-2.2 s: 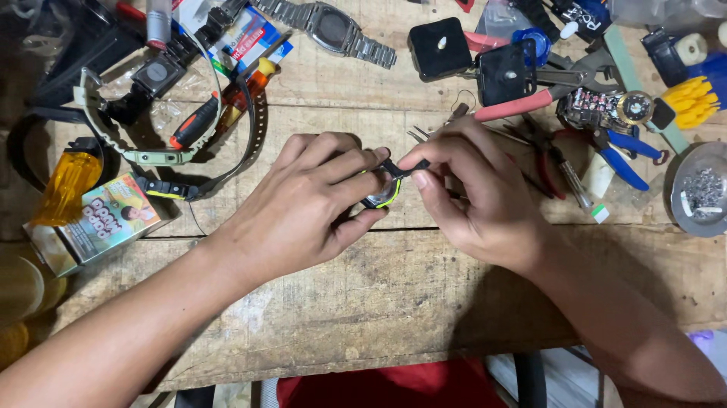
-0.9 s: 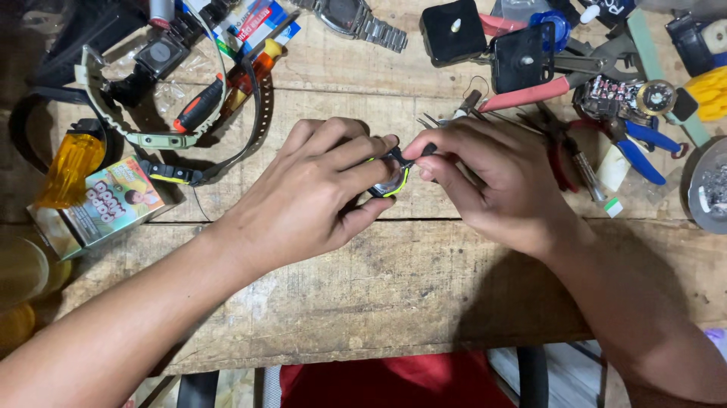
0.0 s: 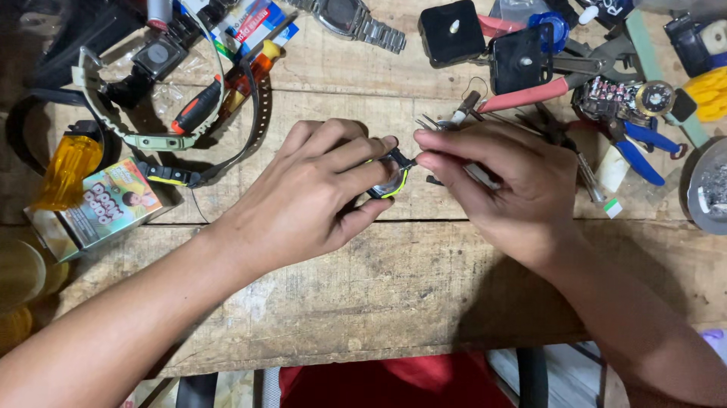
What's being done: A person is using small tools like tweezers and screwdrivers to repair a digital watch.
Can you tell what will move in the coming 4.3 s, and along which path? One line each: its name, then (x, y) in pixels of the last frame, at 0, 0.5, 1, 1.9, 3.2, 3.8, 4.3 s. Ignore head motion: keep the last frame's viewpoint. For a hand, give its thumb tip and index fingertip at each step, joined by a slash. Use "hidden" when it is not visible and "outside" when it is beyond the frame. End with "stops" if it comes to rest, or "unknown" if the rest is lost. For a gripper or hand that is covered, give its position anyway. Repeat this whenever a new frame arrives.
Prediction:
small black precision screwdriver: (417, 160) (415, 161) (416, 164) (414, 160) (412, 167) (431, 157) hidden
right hand: (422, 157)/(423, 135) (420, 160)/(417, 146) (417, 166)/(413, 144) (421, 159)/(425, 139) (416, 166)/(414, 152) (438, 159)/(429, 141) (409, 166)/(414, 171)

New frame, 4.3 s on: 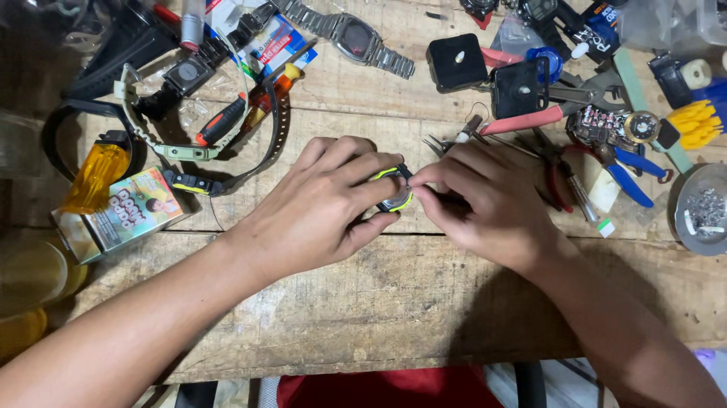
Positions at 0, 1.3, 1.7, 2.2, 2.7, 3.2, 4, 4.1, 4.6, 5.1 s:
black and yellow digital watch: (393, 190) (393, 189) (397, 185) (397, 178) stops
small black precision screwdriver: hidden hidden hidden hidden hidden (463, 158) (442, 173) (437, 176) (429, 183) hidden
left hand: (396, 221)/(397, 195) (383, 206)/(399, 196) (374, 204)/(402, 196) (372, 198)/(404, 188) (399, 203)/(394, 196) (398, 210)/(405, 190) stops
right hand: (416, 183)/(420, 187) (415, 172)/(417, 178) (419, 180)/(428, 179) (417, 181)/(430, 184) (422, 191)/(426, 181) (453, 173)/(459, 150) (435, 181)/(449, 165) (434, 182)/(448, 165) (432, 183)/(433, 171) (444, 183)/(430, 176)

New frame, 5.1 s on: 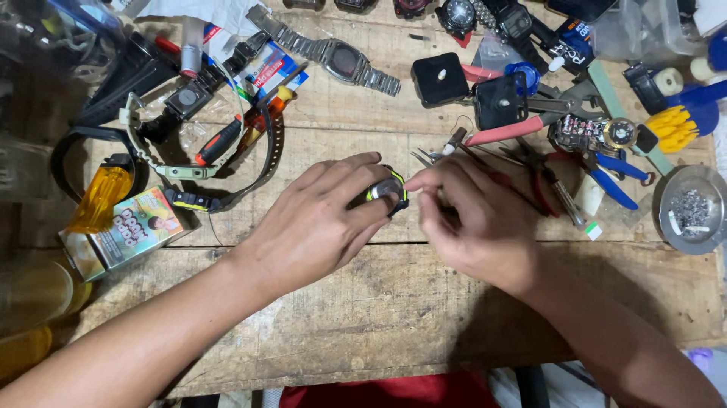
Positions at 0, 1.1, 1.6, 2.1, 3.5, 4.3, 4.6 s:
small black precision screwdriver: hidden (416, 201) (420, 203) hidden hidden (435, 204) (439, 203)
left hand: (386, 220)/(390, 203) (392, 224)/(387, 205) (392, 221)/(386, 209) (392, 221)/(391, 204) (389, 221)/(385, 208) (401, 230)/(396, 199) (403, 227)/(394, 210)
right hand: (429, 194)/(415, 188) (400, 213)/(408, 197) (399, 209)/(413, 200) (399, 207)/(413, 200) (431, 202)/(413, 186) (417, 209)/(423, 197) (425, 209)/(435, 196)

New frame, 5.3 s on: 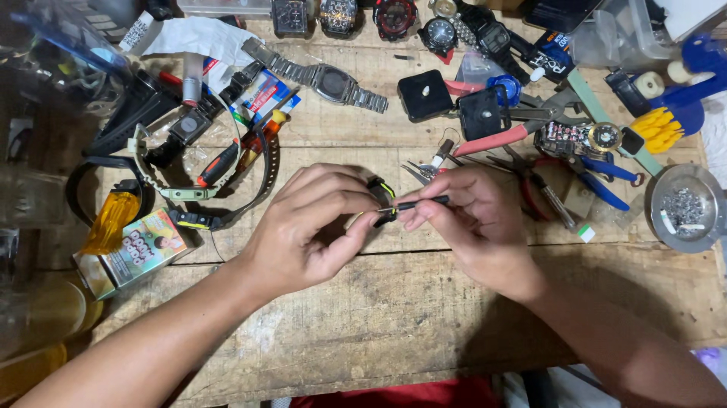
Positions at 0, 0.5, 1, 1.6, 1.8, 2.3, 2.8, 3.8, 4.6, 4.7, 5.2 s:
black and yellow digital watch: (381, 199) (375, 202) (373, 201) (362, 200) (358, 200) (354, 201) (353, 201) (354, 201) (367, 201) (368, 199) (370, 197)
small black precision screwdriver: (418, 204) (416, 198) (415, 200) (412, 218) (403, 230) (405, 241) (406, 243) (408, 245) (406, 217) stops
left hand: (377, 220)/(376, 213) (366, 211)/(373, 204) (373, 219)/(376, 206) (375, 233)/(375, 216) (370, 238)/(373, 222) (370, 244)/(372, 232) (368, 244)/(372, 235) (367, 244)/(375, 235) (365, 221)/(361, 215) (365, 222)/(364, 214) (370, 222)/(369, 214)
right hand: (424, 206)/(429, 193) (438, 192)/(437, 186) (437, 195)/(438, 188) (423, 225)/(423, 210) (416, 238)/(414, 226) (413, 256)/(411, 242) (410, 260)/(414, 243) (402, 260)/(414, 241) (389, 216)/(392, 211) (390, 215)/(393, 212) (387, 225)/(400, 208)

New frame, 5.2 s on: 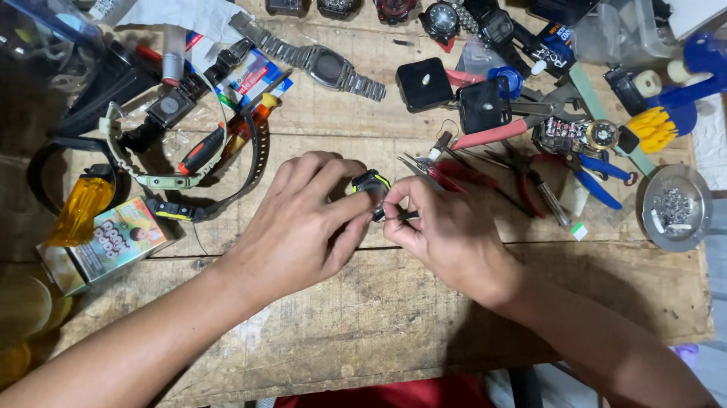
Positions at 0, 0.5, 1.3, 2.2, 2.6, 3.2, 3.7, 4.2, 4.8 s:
small black precision screwdriver: (404, 216) (432, 186) (444, 159) (420, 211) stops
small black precision screwdriver: hidden (423, 214) (423, 214) (423, 214) (420, 219) (405, 183) (402, 189) (401, 191) (386, 197)
right hand: (384, 220)/(399, 203) (418, 177)/(418, 169) (450, 174)/(448, 149) (413, 219)/(422, 212) (419, 224)/(418, 212) (420, 185)/(423, 170) (413, 195)/(417, 176) (405, 199)/(410, 177) (400, 191)/(402, 184)

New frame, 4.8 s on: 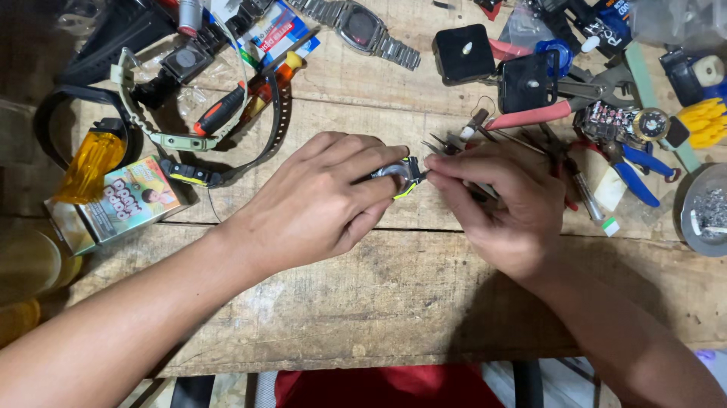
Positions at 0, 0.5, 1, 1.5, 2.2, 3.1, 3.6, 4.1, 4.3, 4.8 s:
small black precision screwdriver: (427, 173) (424, 176) (427, 175) (434, 168) (437, 153) (427, 158) (424, 162) (428, 165) (437, 165) (445, 163)
left hand: (387, 198)/(397, 185) (387, 197)/(395, 185) (387, 200)/(397, 186) (390, 200)/(400, 184) (390, 202)/(402, 181) (390, 201)/(398, 182) (388, 202)/(399, 181) (391, 203)/(402, 182) (394, 204)/(403, 180) (395, 194)/(398, 161)
right hand: (433, 169)/(437, 162) (425, 178)/(431, 158) (434, 172)/(439, 162) (439, 171)/(441, 156) (455, 158)/(456, 142) (446, 161)/(439, 145) (435, 164)/(431, 155) (434, 166)/(435, 154) (455, 159)/(456, 142) (462, 159)/(469, 147)

